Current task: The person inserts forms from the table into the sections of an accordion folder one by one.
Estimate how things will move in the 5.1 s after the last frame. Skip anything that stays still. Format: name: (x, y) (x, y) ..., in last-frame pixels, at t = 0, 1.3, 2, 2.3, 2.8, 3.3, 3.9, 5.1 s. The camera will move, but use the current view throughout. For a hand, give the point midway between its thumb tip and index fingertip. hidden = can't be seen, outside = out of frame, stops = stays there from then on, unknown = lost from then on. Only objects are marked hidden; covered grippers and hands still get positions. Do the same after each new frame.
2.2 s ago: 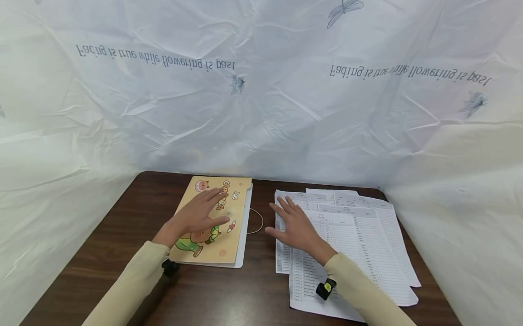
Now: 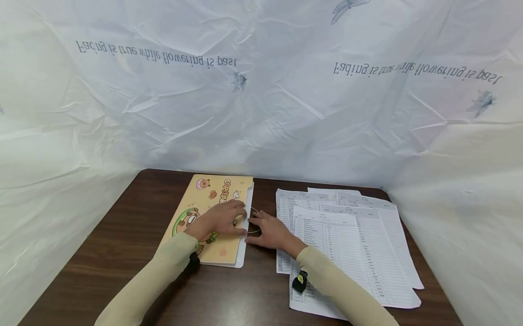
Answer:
left hand: (247, 226) (244, 210) (237, 205) (232, 202) (225, 197) (219, 195) (209, 191) (205, 188)

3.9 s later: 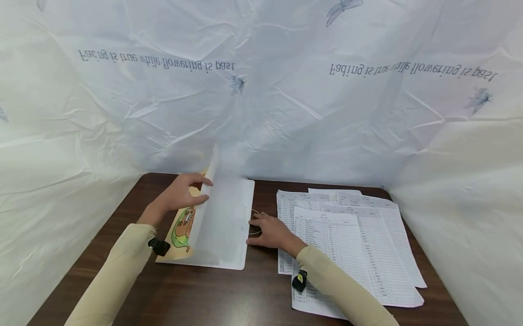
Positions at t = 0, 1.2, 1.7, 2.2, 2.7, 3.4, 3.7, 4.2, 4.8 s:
white printed form: (331, 258) (331, 258) (331, 258) (331, 258) (331, 258) (331, 258) (331, 258) (331, 255) (328, 237)
left hand: (210, 192) (205, 190) (203, 189) stops
right hand: (248, 234) (293, 220) (328, 224) (354, 231) (363, 241) (364, 250) (365, 252) (365, 250) (365, 234)

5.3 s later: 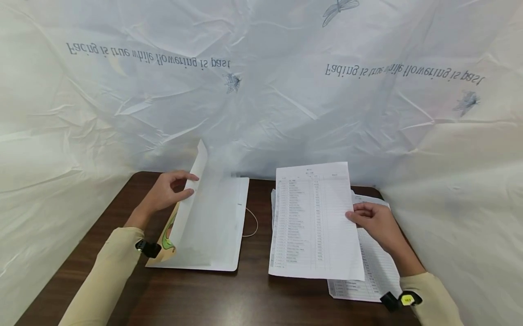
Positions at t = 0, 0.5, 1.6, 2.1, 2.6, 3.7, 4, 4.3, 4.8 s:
white printed form: (315, 219) (301, 202) (256, 179) (241, 183) (233, 190) (219, 197) (214, 196) (210, 196) (205, 198)
right hand: (351, 214) (339, 195) (294, 169) (278, 170) (267, 172) (248, 176) (241, 177) (233, 179) (222, 183)

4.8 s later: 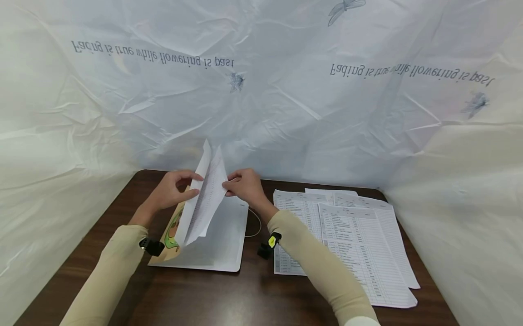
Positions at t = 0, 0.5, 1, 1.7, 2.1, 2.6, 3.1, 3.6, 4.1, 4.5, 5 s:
right hand: (224, 182) (217, 187) (213, 189) (212, 186) (227, 175) (275, 170) (316, 182) (345, 202) (371, 218) (384, 229) (387, 235)

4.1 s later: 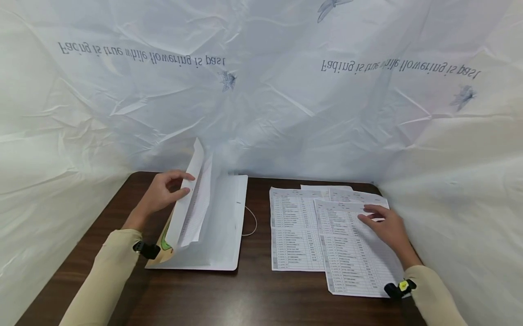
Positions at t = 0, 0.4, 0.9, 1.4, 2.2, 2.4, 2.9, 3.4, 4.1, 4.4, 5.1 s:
white printed form: (358, 245) (358, 245) (358, 245) (358, 245) (358, 244) (358, 243) (356, 238) (351, 226) (337, 209) (326, 206) (302, 196)
right hand: (366, 213) (378, 223) (382, 229) (381, 233) (385, 235) (387, 235) (388, 227) (384, 214) (373, 198) (363, 194) (337, 181)

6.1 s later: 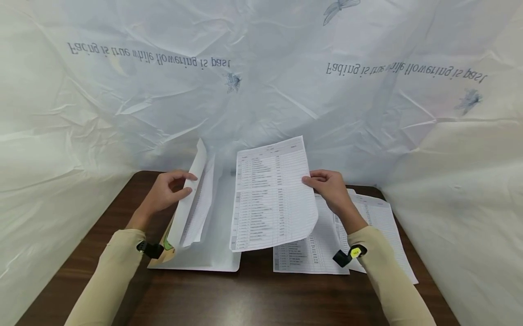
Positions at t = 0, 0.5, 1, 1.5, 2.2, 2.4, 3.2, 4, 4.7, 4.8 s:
white printed form: (273, 195) (260, 193) (251, 194) (242, 197) (232, 199) (229, 200) (223, 203) (216, 206) (211, 206) (211, 206)
right hand: (306, 178) (294, 176) (285, 177) (276, 181) (262, 182) (258, 184) (248, 187) (235, 190) (223, 192) (221, 193)

